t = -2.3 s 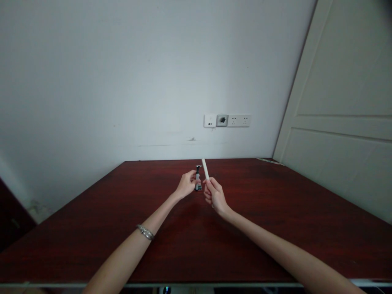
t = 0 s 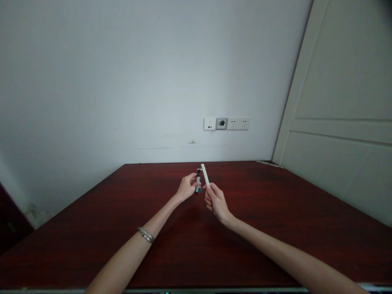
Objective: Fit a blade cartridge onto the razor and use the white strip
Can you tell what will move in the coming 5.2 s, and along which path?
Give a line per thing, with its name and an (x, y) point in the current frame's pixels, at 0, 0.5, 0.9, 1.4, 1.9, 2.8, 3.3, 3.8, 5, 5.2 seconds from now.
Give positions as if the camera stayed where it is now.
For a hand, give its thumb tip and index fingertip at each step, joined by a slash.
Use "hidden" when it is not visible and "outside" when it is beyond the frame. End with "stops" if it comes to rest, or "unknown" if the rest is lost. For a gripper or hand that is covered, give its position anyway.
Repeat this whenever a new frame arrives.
white strip-shaped brush: (207, 180) (210, 176) (207, 178) (207, 180) (204, 185) (202, 186) (204, 178) (202, 178) (207, 172) (207, 171)
left hand: (200, 184)/(201, 179) (202, 184)/(202, 180) (201, 183)/(201, 178) (200, 182)/(201, 178) (200, 182)/(201, 177) (199, 182)/(201, 178) (200, 183)/(201, 178) (199, 182)/(200, 178) (193, 177)/(198, 175) (193, 178)/(198, 175)
right hand: (206, 186)/(205, 191) (209, 183)/(208, 188) (206, 187)/(205, 191) (207, 184)/(206, 189) (204, 187)/(203, 192) (202, 187)/(201, 192) (204, 183)/(203, 188) (202, 184)/(200, 189) (214, 175)/(206, 170) (214, 175)/(205, 172)

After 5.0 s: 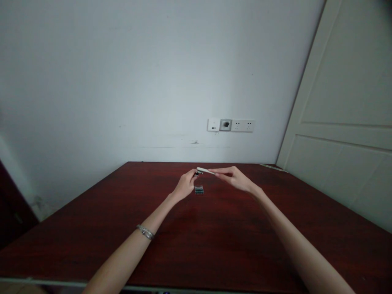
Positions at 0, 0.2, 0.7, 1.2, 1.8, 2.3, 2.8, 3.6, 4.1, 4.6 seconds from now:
left hand: (196, 177)/(201, 175) (196, 178)/(201, 175) (196, 179)/(201, 175) (196, 178)/(200, 175) (198, 179)/(200, 176) (206, 182)/(205, 177) (204, 181)/(202, 177) (200, 181)/(197, 178) stops
right hand: (218, 175)/(209, 170) (217, 175)/(209, 172) (214, 178)/(207, 172) (216, 176)/(209, 171) (215, 176)/(209, 169) (210, 177)/(206, 169) (209, 180)/(205, 171) (215, 176)/(211, 168) (214, 179)/(209, 171) (218, 175)/(215, 171)

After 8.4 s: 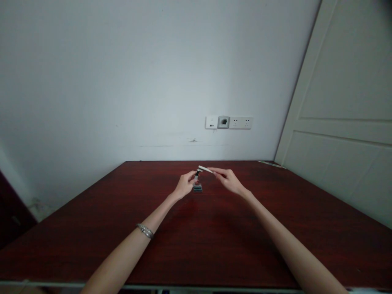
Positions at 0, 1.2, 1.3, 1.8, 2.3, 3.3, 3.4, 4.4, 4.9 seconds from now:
white strip-shaped brush: (211, 171) (212, 169) (210, 170) (219, 164) (213, 179) (212, 194) (211, 194) (213, 197) (213, 197)
right hand: (214, 174)/(207, 170) (213, 171)/(212, 170) (213, 172)/(211, 170) (221, 168)/(217, 165) (213, 181)/(210, 179) (211, 193)/(212, 195) (210, 193)/(212, 195) (199, 187)/(198, 188) (199, 188)/(198, 188)

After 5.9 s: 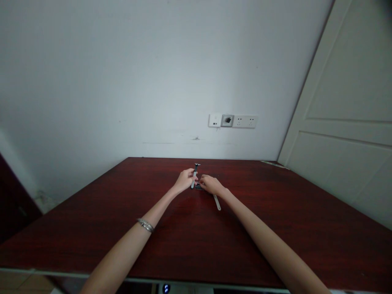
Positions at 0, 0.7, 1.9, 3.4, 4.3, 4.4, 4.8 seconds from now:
grey and black razor handle: (195, 175) (193, 175) (194, 171) (195, 172) (202, 181) stops
left hand: (196, 178)/(198, 174) (195, 177)/(197, 172) (198, 173)/(197, 169) (199, 175)/(193, 173) (207, 185)/(200, 182) stops
right hand: (200, 184)/(200, 186) (202, 181)/(201, 183) (204, 173)/(201, 171) (208, 168)/(206, 165) stops

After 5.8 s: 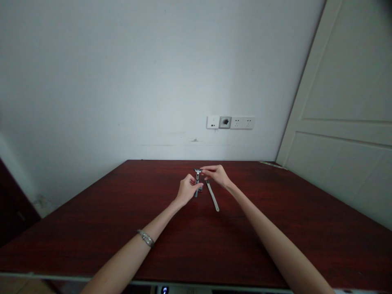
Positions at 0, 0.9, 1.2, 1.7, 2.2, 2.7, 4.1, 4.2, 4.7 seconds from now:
left hand: (202, 184)/(195, 184) (201, 184)/(195, 185) (200, 184)/(195, 184) (200, 183)/(195, 184) (203, 185)/(198, 183) (203, 184)/(201, 186) (190, 171)/(197, 180) (191, 171)/(197, 180) (194, 173)/(196, 183)

